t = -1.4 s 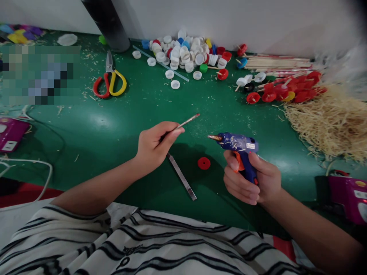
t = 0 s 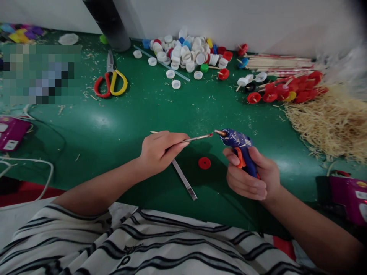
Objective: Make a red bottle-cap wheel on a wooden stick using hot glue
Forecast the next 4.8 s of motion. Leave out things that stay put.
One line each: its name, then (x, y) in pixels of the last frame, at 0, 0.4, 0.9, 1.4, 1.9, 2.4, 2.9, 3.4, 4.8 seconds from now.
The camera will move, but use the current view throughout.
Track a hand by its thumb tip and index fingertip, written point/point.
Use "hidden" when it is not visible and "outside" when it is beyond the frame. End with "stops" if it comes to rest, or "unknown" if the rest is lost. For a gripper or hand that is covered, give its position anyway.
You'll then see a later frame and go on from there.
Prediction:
blue hot glue gun: (241, 147) (241, 154) (238, 157) (237, 158) (237, 159) (238, 154) (236, 155) (235, 163) (233, 157)
thin metal rod: (193, 139) (194, 143) (193, 142) (191, 141) (191, 141) (183, 132) (192, 139) (191, 142) (188, 137)
left hand: (187, 143)/(189, 142) (188, 146)/(191, 145) (187, 145)/(190, 144) (184, 144)/(189, 143) (183, 143)/(188, 142) (175, 136)/(180, 136) (184, 142)/(187, 140) (183, 142)/(188, 141) (183, 139)/(186, 139)
right hand: (247, 147)/(240, 163) (239, 146)/(248, 175) (235, 147)/(243, 179) (233, 149)/(243, 179) (234, 151)/(245, 180) (236, 148)/(248, 175) (233, 147)/(245, 174) (230, 154)/(243, 186) (232, 151)/(239, 181)

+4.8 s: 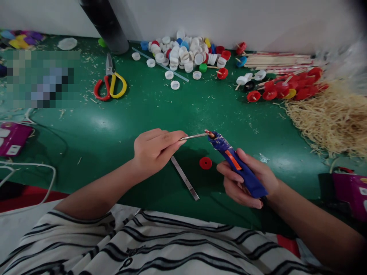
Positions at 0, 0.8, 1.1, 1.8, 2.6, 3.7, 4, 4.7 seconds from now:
blue hot glue gun: (234, 157) (237, 157) (236, 162) (229, 178) (234, 166) (235, 153) (233, 158) (234, 156)
thin metal rod: (189, 137) (190, 138) (191, 143) (184, 129) (191, 155) (191, 157) (192, 150) (186, 135)
left hand: (184, 140)/(187, 139) (183, 141)/(186, 140) (183, 144)/(188, 143) (176, 136)/(180, 134) (182, 151)/(188, 149) (182, 153)/(184, 149) (180, 150)/(188, 144) (179, 141)/(182, 142)
right hand: (232, 150)/(240, 180) (234, 149)/(246, 180) (232, 152)/(242, 185) (230, 165)/(234, 192) (228, 152)/(229, 175) (237, 149)/(230, 168) (236, 171)/(225, 177) (223, 177)/(218, 178)

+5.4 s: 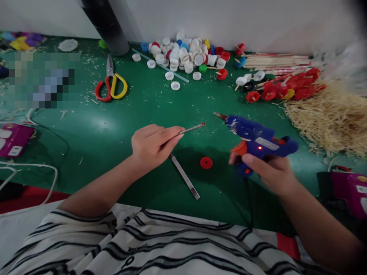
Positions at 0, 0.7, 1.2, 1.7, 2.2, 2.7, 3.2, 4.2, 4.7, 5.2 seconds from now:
blue hot glue gun: (256, 140) (265, 159) (267, 163) stops
thin metal rod: (187, 131) (197, 149) (200, 156) (201, 154) (202, 156) (202, 161) (202, 166) (200, 156) (198, 148) (200, 150)
left hand: (180, 134)/(182, 132) (184, 148)/(191, 144) (189, 152)/(194, 149) (191, 152)/(197, 150) (192, 153)/(197, 151) (192, 156)/(198, 156) (192, 160)/(199, 161) (191, 154)/(195, 152) (190, 150)/(192, 146) (192, 153)/(193, 149)
right hand: (239, 156)/(234, 160) (273, 171)/(269, 155) (225, 165)/(215, 151) (221, 158)/(215, 157) (222, 159)/(217, 160) (213, 169)/(206, 162) (212, 171)/(213, 173) (216, 161)/(229, 166) (340, 102)/(341, 91) (239, 139)/(234, 125)

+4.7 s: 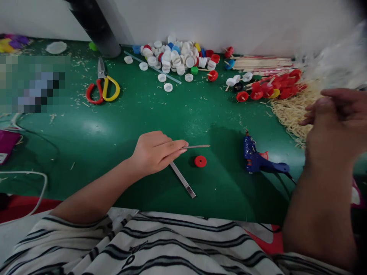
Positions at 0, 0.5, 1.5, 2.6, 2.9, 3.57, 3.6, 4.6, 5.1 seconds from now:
thin metal rod: (192, 147) (194, 149) (197, 153) (221, 148) (249, 133) hidden hidden hidden (257, 142)
short pointed wooden stick: (154, 135) (154, 135) (154, 135) (154, 135) (154, 135) (154, 135) (154, 135) (154, 135) (161, 132)
left hand: (183, 149)/(186, 146) (186, 152)/(187, 148) (187, 155)/(189, 149) (189, 157)/(192, 146) (188, 155)/(191, 146) (186, 150)/(188, 146) (185, 150)/(188, 146) (155, 143)/(160, 130) (159, 135)/(164, 129)
right hand: (317, 100)/(318, 90) (230, 137)/(225, 123) (212, 153)/(213, 157) (223, 144)/(222, 145) (263, 122)/(258, 123) (271, 129)/(262, 126) (271, 129)/(261, 126) (233, 147)/(226, 135) (202, 162)/(196, 153)

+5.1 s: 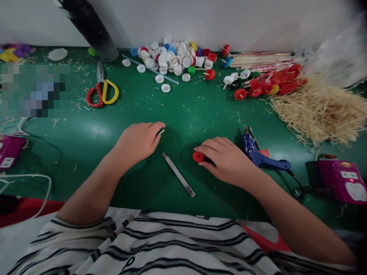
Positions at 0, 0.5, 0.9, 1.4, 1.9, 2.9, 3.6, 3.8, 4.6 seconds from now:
short pointed wooden stick: (159, 133) (169, 136) (189, 152) (191, 155) (194, 156) (199, 158) (195, 157) stops
left hand: (158, 135)/(163, 130) (167, 135)/(167, 134) (186, 152)/(186, 154) (188, 155)/(189, 157) (187, 158)/(188, 161) (188, 159)/(190, 161) (188, 159)/(190, 162) (188, 161)/(190, 165) (187, 163)/(190, 166)
right hand: (202, 161)/(195, 152) (202, 155)/(196, 145) (198, 159)/(193, 149) (199, 159)/(195, 152) (203, 158)/(195, 153) (198, 165)/(197, 153) (199, 167)/(199, 150) stops

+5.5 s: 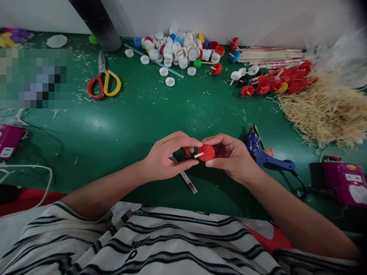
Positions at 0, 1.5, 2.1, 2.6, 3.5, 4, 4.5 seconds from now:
red bottle cap with a hole: (206, 153) (198, 152) (202, 150) (208, 140) (202, 147) (200, 148) (203, 150)
short pointed wooden stick: (201, 154) (196, 153) (201, 149) (209, 138) (204, 144) (203, 145) (206, 147)
left hand: (198, 162)/(202, 146) (196, 156)/(204, 145) (199, 160)/(204, 140) (196, 153)/(192, 142) (202, 152)/(198, 153) (202, 154)/(200, 151) (206, 156)/(197, 154)
right hand: (204, 168)/(206, 147) (202, 162)/(195, 135) (205, 151)/(199, 138) (212, 139)/(204, 133) (205, 152)/(197, 139) (200, 156)/(197, 142) (202, 157)/(200, 144)

